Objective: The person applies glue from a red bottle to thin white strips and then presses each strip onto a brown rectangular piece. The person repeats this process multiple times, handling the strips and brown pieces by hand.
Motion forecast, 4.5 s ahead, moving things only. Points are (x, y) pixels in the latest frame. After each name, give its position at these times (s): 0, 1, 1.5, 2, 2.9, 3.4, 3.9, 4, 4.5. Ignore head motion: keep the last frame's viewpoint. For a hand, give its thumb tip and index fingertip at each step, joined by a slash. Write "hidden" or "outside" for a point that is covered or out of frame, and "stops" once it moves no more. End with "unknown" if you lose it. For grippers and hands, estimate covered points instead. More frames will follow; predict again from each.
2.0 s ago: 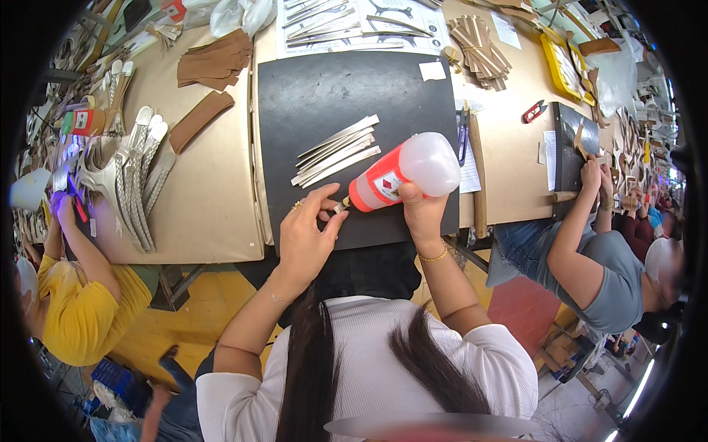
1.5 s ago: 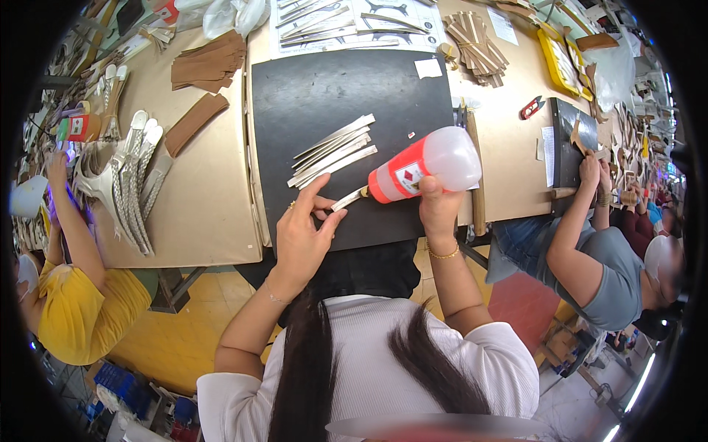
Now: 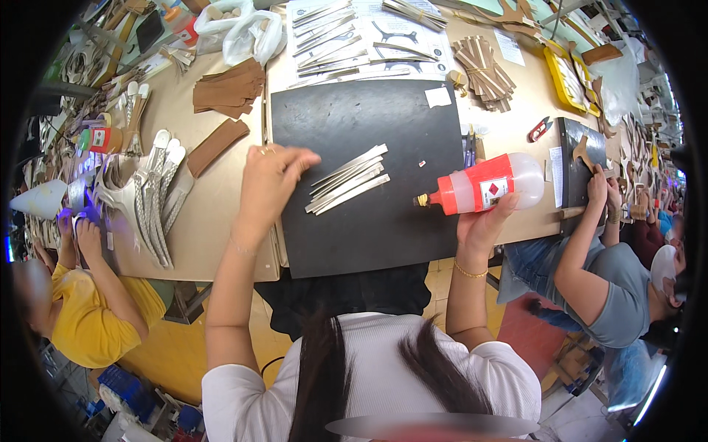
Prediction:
red glue bottle: (485, 185) (489, 189) (464, 182) (428, 187) (493, 174) (497, 183) (479, 184) stops
thin white strip: hidden (382, 200) (378, 205) (361, 215) (351, 95) (384, 45) hidden hidden hidden
thin white strip: hidden (341, 164) (341, 164) (341, 164) (341, 164) (341, 164) (343, 163) (346, 158) (383, 204)
left hand: (309, 161)/(305, 148) (348, 216)/(347, 207) (347, 222)/(343, 216) (349, 226)/(344, 216) (336, 106)/(331, 94) (367, 51)/(349, 45) (312, 185)/(306, 176) (313, 181)/(307, 177) (350, 221)/(347, 212)
right hand: (519, 198)/(499, 160) (509, 203)/(508, 167) (451, 188)/(474, 168) (418, 195)/(430, 173) (521, 189)/(503, 153) (524, 198)/(505, 164) (508, 199)/(488, 158) (515, 201)/(496, 159) (484, 199)/(500, 170)

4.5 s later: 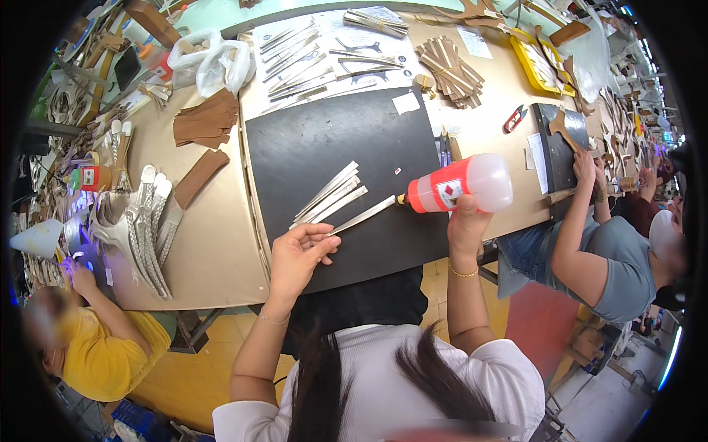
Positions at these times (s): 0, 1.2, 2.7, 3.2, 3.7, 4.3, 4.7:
red glue bottle: (458, 185) (395, 198) (470, 175) (464, 186) (466, 181) (443, 187) (429, 187)
thin white strip: (364, 215) (341, 232) hidden hidden hidden hidden hidden
thin white strip: hidden hidden hidden (327, 183) (307, 156) (361, 220) (355, 225)
left hand: (334, 235)/(331, 227) (336, 243)/(328, 230) (291, 200)/(286, 183) (297, 206)/(290, 203) (283, 186)/(277, 191) (339, 244)/(328, 243) (340, 245)/(328, 242)
right hand: (462, 197)/(476, 166) (386, 210)/(393, 184) (508, 171)/(469, 147) (503, 172)/(459, 156) (503, 172)/(465, 152) (430, 196)/(452, 171) (419, 196)/(433, 173)

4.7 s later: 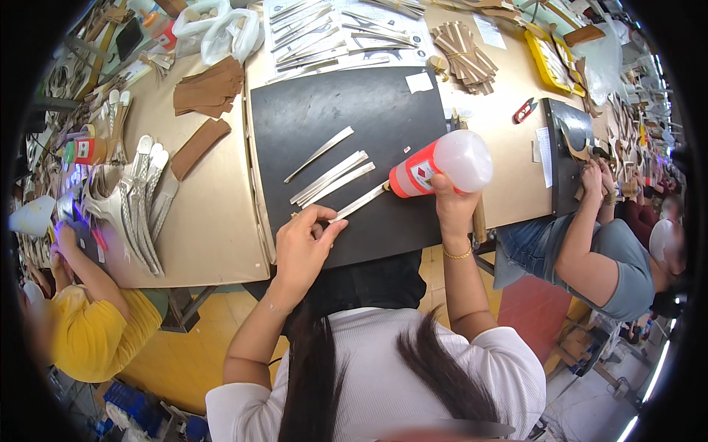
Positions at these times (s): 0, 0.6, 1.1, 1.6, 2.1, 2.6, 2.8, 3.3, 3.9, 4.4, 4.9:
red glue bottle: (439, 168) (396, 175) (446, 153) (462, 163) (464, 167) (463, 164) (468, 164) (458, 174) (435, 186) (396, 189) (465, 160)
thin white strip: (360, 202) (337, 216) (339, 155) (281, 79) stops
thin white strip: (320, 152) (320, 152) (320, 152) (320, 152) (323, 145) (366, 199) (360, 198) (368, 202) (358, 213) (337, 222) (358, 204)
left hand: (342, 223)/(330, 219) (345, 223)/(327, 210) (308, 180)/(284, 161) (272, 130)/(253, 112) (291, 182)/(288, 176) (334, 223)/(331, 213) (333, 224)/(330, 212) (330, 218)/(328, 212) (330, 225)/(328, 219) (332, 231)/(329, 219) (329, 219)/(326, 207)
right hand: (429, 177)/(443, 155) (392, 188)/(396, 160) (476, 164)/(453, 127) (489, 173)/(470, 138) (494, 177)/(473, 138) (477, 174)/(480, 146) (485, 175)/(485, 145) (459, 183)/(473, 156) (426, 198)/(448, 166) (386, 206)/(401, 168) (501, 170)/(471, 133)

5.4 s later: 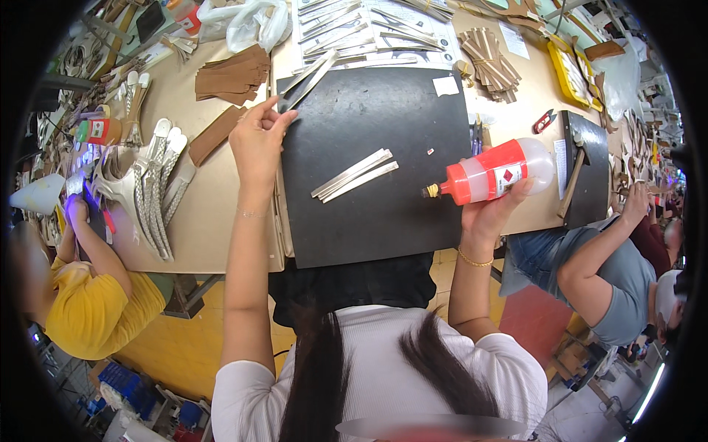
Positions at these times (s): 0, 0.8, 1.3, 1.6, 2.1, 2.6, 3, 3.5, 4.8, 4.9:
red glue bottle: (496, 172) (499, 176) (486, 178) (475, 179) (451, 180) (413, 186) (490, 166) (492, 174) (476, 180) (476, 179)
thin white strip: hidden (343, 155) (384, 199) (384, 201) (372, 207) (352, 218) (380, 181) (327, 85) stops
left hand: (293, 114)/(280, 106) (313, 181)/(308, 176) (354, 217)/(353, 203) (353, 218)/(351, 206) (353, 223)/(350, 211) (354, 225)/(345, 212) (353, 199)/(346, 192) (314, 140)/(295, 128) (358, 223)/(356, 217) (358, 223)/(355, 217)
right hand: (532, 182)/(505, 146) (536, 188)/(508, 150) (495, 189)/(506, 160) (468, 187)/(489, 166) (443, 193)/(462, 164) (408, 204)/(422, 163) (517, 179)/(499, 145) (524, 186)/(505, 151) (478, 188)/(494, 166) (471, 186)/(490, 166)

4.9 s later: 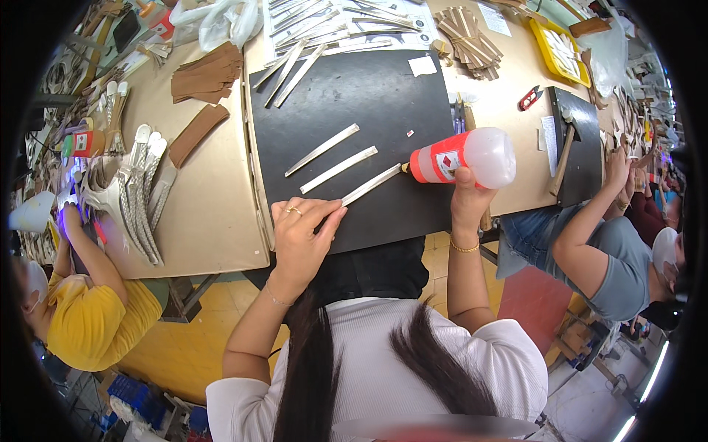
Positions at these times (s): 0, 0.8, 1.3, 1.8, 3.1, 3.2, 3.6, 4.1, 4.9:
red glue bottle: (460, 159) (405, 168) (461, 146) (479, 151) (459, 147) (456, 145) (431, 149) (390, 168) (420, 155)
thin white strip: (371, 185) (344, 202) (358, 188) (314, 77) stops
thin white strip: (322, 149) (322, 149) (322, 149) (322, 149) (369, 180) (366, 182) (353, 191) (332, 208) (351, 194)
left hand: (341, 212)/(337, 206) (342, 215)/(327, 181) (344, 205)/(328, 171) (307, 121)/(288, 91) (343, 210)/(337, 197) (343, 210)/(335, 193) (344, 214)/(329, 180) (345, 214)/(328, 179) (350, 208)/(331, 171)
right hand: (455, 166)/(474, 145) (400, 182)/(409, 151) (489, 162)/(468, 126) (510, 165)/(493, 129) (457, 156)/(472, 133) (450, 152)/(467, 132) (423, 158)/(435, 135) (393, 179)/(392, 149) (441, 156)/(434, 127)

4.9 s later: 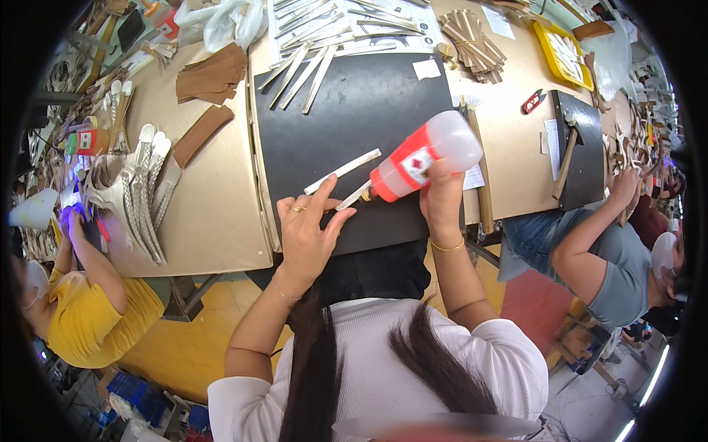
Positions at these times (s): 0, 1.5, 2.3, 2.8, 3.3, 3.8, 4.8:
red glue bottle: (424, 158) (426, 134) (358, 149) (494, 137) (522, 123) (521, 106) (522, 107)
thin white strip: (354, 197) (351, 75) stops
thin white strip: (344, 170) (340, 174) (308, 190) (349, 157) (347, 111) stops
left hand: (353, 210)/(335, 173) (314, 199)/(304, 190) (318, 200)/(303, 189) (318, 182)/(306, 175) (316, 154)/(295, 140) (307, 164)/(298, 178) unknown
right hand: (444, 159)/(437, 131) (410, 142)/(427, 122) (360, 156)/(367, 125) (534, 141)/(502, 114) (546, 128)/(515, 105) (526, 108)/(517, 93) (441, 101)/(447, 94)

